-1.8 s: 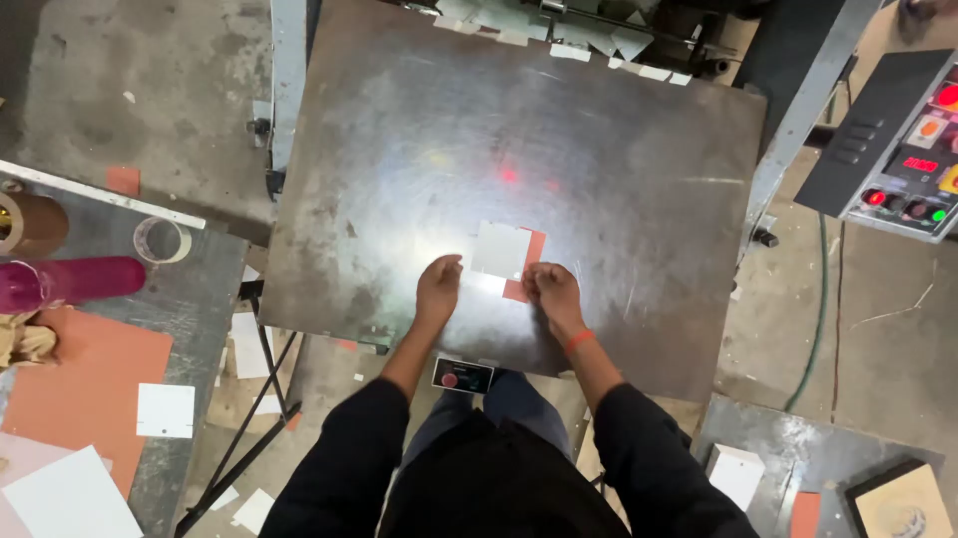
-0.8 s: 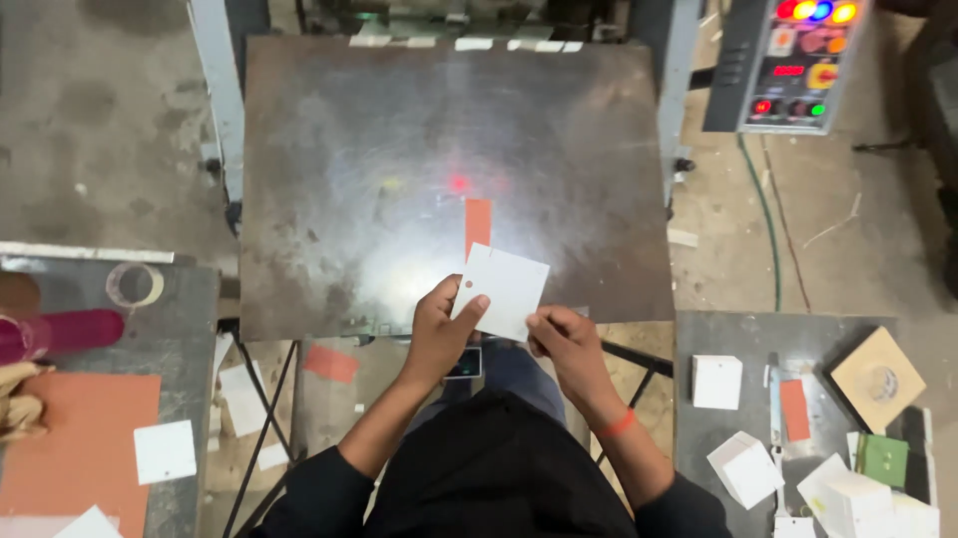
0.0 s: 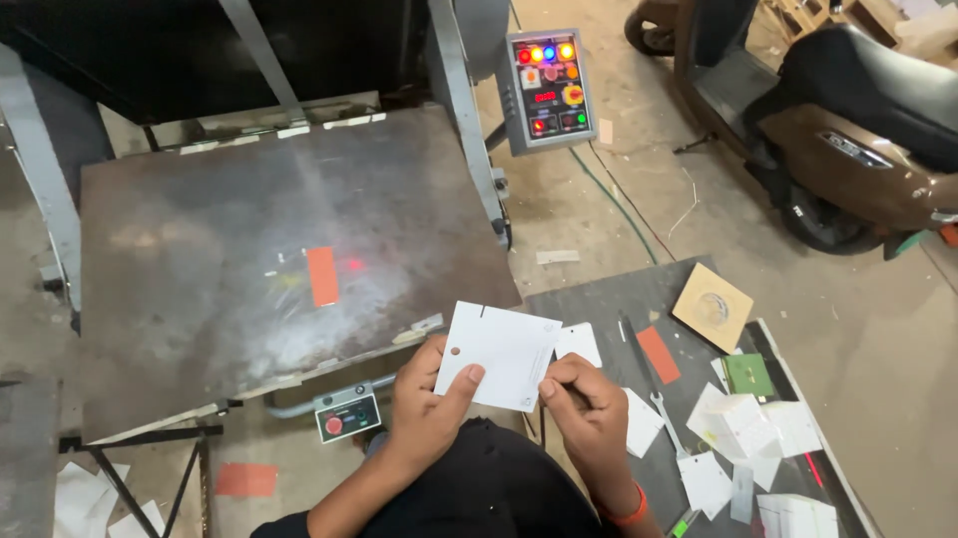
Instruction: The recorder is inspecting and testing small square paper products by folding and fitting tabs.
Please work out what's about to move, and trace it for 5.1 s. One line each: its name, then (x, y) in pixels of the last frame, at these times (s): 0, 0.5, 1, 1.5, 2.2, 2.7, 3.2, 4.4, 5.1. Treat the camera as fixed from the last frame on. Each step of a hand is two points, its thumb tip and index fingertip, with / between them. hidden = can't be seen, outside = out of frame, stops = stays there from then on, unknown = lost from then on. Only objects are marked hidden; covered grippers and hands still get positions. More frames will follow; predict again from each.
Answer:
white square card with punched hole: (498, 356) (594, 387) (618, 387) (598, 370) (597, 360) (594, 361) (599, 373) (575, 359) (562, 372)
small thin white strip: hidden (632, 314) (632, 314) (632, 314) (632, 314) (632, 314) (632, 314) (632, 314) (658, 318)
left hand: (477, 366)/(477, 356) (582, 396)/(579, 389) (606, 398)/(599, 387) (590, 385)/(579, 370) (596, 379)/(581, 367) (591, 380)/(577, 365) (592, 390)/(581, 376) (570, 377)/(565, 374) (559, 390)/(550, 380)
right hand: (545, 382)/(541, 389) (640, 418)/(630, 422) (664, 407)/(651, 414) (655, 393)/(641, 403) (652, 394)/(639, 401) (649, 394)/(633, 401) (644, 399)/(633, 403) (632, 350)/(625, 350) (656, 329)/(655, 327)

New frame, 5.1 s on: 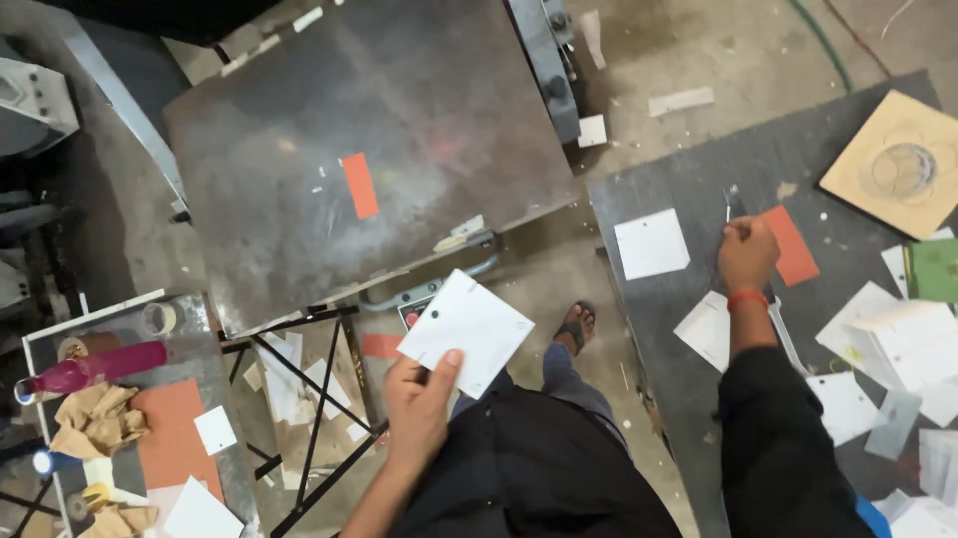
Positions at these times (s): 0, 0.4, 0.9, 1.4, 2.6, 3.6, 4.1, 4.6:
white square card with punched hole: (465, 332) (499, 350) (484, 362) (477, 363) (467, 358) (470, 354) (465, 372) (438, 315)
small thin white strip: (728, 215) (578, 338) hidden hidden hidden hidden hidden (586, 341)
left hand: (454, 354)/(457, 338) (477, 356)/(492, 333) (461, 363)/(481, 345) (455, 367)/(472, 346) (446, 365)/(460, 341) (452, 362)/(466, 339) (407, 342)/(435, 331) (428, 337)/(429, 296)
right hand: (726, 229)/(726, 226) (596, 368)/(588, 360) (549, 416)/(552, 412) (539, 401)/(539, 394) (537, 388)/(541, 364) (534, 385)/(545, 366) (542, 384)/(550, 367) (605, 336)/(621, 319)

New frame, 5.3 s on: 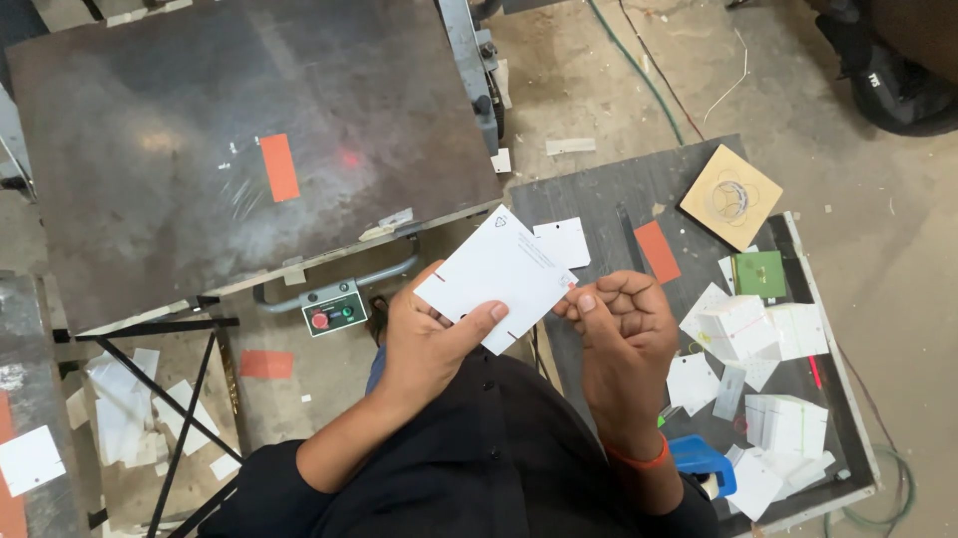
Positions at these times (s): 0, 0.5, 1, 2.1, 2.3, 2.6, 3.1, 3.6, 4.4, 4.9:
white square card with punched hole: (495, 279) (504, 280) (506, 286) (498, 287) (497, 289) (497, 288) (497, 287) (498, 288) (501, 287) (490, 303)
left hand: (498, 306)/(490, 273) (504, 306)/(496, 278) (510, 313)/(502, 289) (512, 309)/(511, 293) (514, 312)/(513, 296) (513, 309)/(512, 290) (514, 309)/(512, 289) (514, 308)/(510, 289) (518, 310)/(515, 285) (481, 289)/(485, 269)
right hand: (591, 294)/(598, 283) (593, 292)/(598, 279) (587, 291)/(596, 275) (580, 298)/(592, 280) (578, 297)/(591, 279) (574, 299)/(588, 285) (574, 301)/(589, 287) (574, 301)/(590, 289) (576, 299)/(590, 288) (613, 306)/(610, 300)

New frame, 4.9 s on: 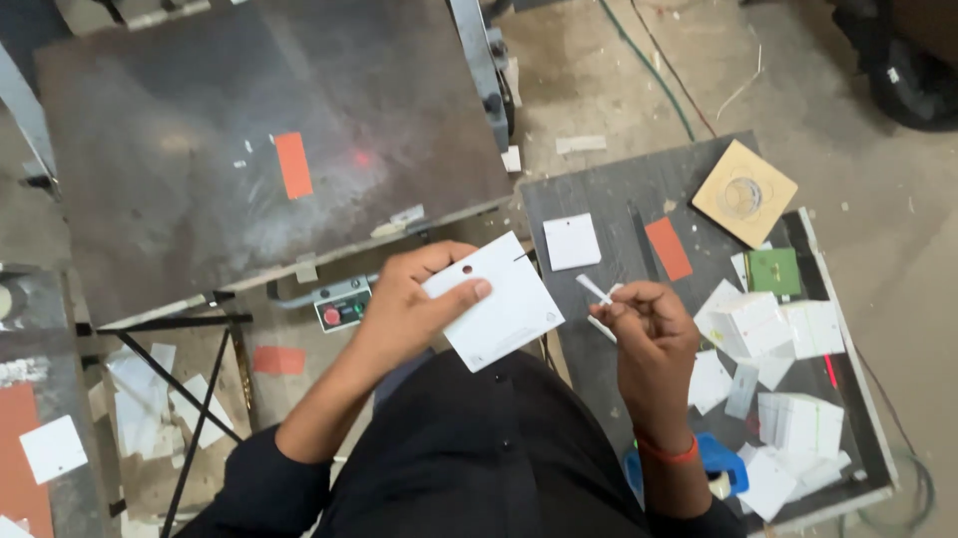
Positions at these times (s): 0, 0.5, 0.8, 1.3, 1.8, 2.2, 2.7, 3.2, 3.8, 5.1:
white square card with punched hole: (494, 302) (487, 307) (487, 303) (487, 303) (490, 304) (491, 303) (491, 303) (490, 303) (492, 303) (485, 270)
small thin white strip: (593, 288) hidden hidden hidden hidden hidden hidden hidden hidden (545, 316)
left hand: (485, 288)/(489, 267) (482, 287)/(489, 267) (484, 283)/(489, 266) (482, 282)/(485, 264) (488, 286)/(490, 267) (489, 284)/(491, 266) (486, 285)/(491, 266) (486, 284)/(489, 268) (488, 282)/(491, 266) (467, 266)/(460, 254)
right hand: (620, 303)/(617, 298) (556, 321)/(556, 303) (556, 317)/(557, 296) (561, 314)/(556, 291) (555, 316)/(554, 292) (557, 317)/(555, 291) (559, 314)/(556, 291) (556, 316)/(554, 290) (556, 314)/(555, 291) (570, 309)/(557, 295)

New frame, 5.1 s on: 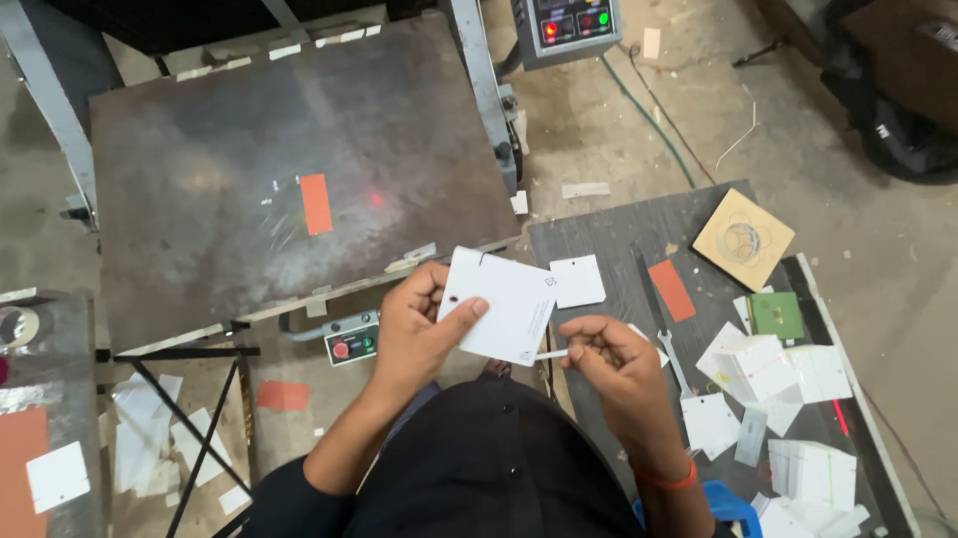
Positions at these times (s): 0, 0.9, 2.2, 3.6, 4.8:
white square card with punched hole: (497, 306) (468, 289) (495, 315) (489, 308) (489, 305)
left hand: (480, 301)/(474, 290) (463, 305)/(453, 289) (484, 325)/(471, 312) (473, 309)/(461, 303) (475, 304)/(460, 303)
right hand: (575, 348)/(562, 335) (577, 334)/(565, 328) (568, 339)/(566, 325) (543, 353)/(532, 350) (553, 347)/(536, 346)

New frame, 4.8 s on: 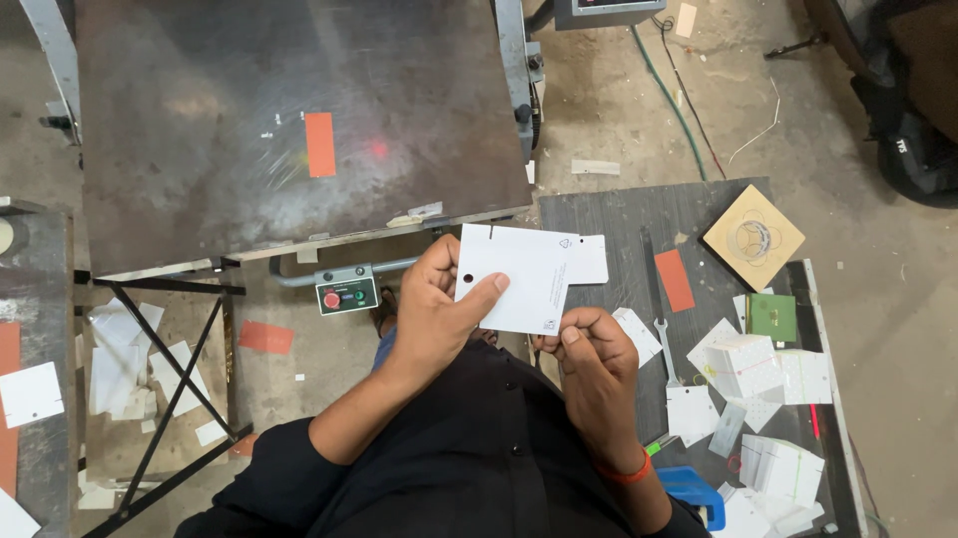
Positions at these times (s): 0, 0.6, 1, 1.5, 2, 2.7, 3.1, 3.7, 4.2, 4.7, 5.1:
white square card with punched hole: (513, 279) (513, 282) (514, 284) (514, 284) (512, 286) (511, 286) (510, 285) (513, 287) (510, 282) (493, 264) (431, 230)
left hand: (501, 277)/(485, 274) (500, 281)/(486, 275) (502, 281)/(486, 278) (501, 281)/(485, 278) (501, 282)/(485, 277) (499, 283)/(483, 279) (498, 282)/(483, 279) (500, 286)/(488, 280) (497, 279)/(483, 276) (479, 258)/(468, 253) (412, 225)/(403, 225)
right hand: (573, 330)/(556, 327) (570, 330)/(553, 326) (570, 330)/(553, 326) (569, 332)/(554, 328) (568, 331)/(553, 327) (566, 332)/(551, 329) (566, 332)/(551, 328) (565, 331)/(553, 325) (563, 327)/(548, 322) (553, 308)/(534, 305) (498, 275)/(480, 275)

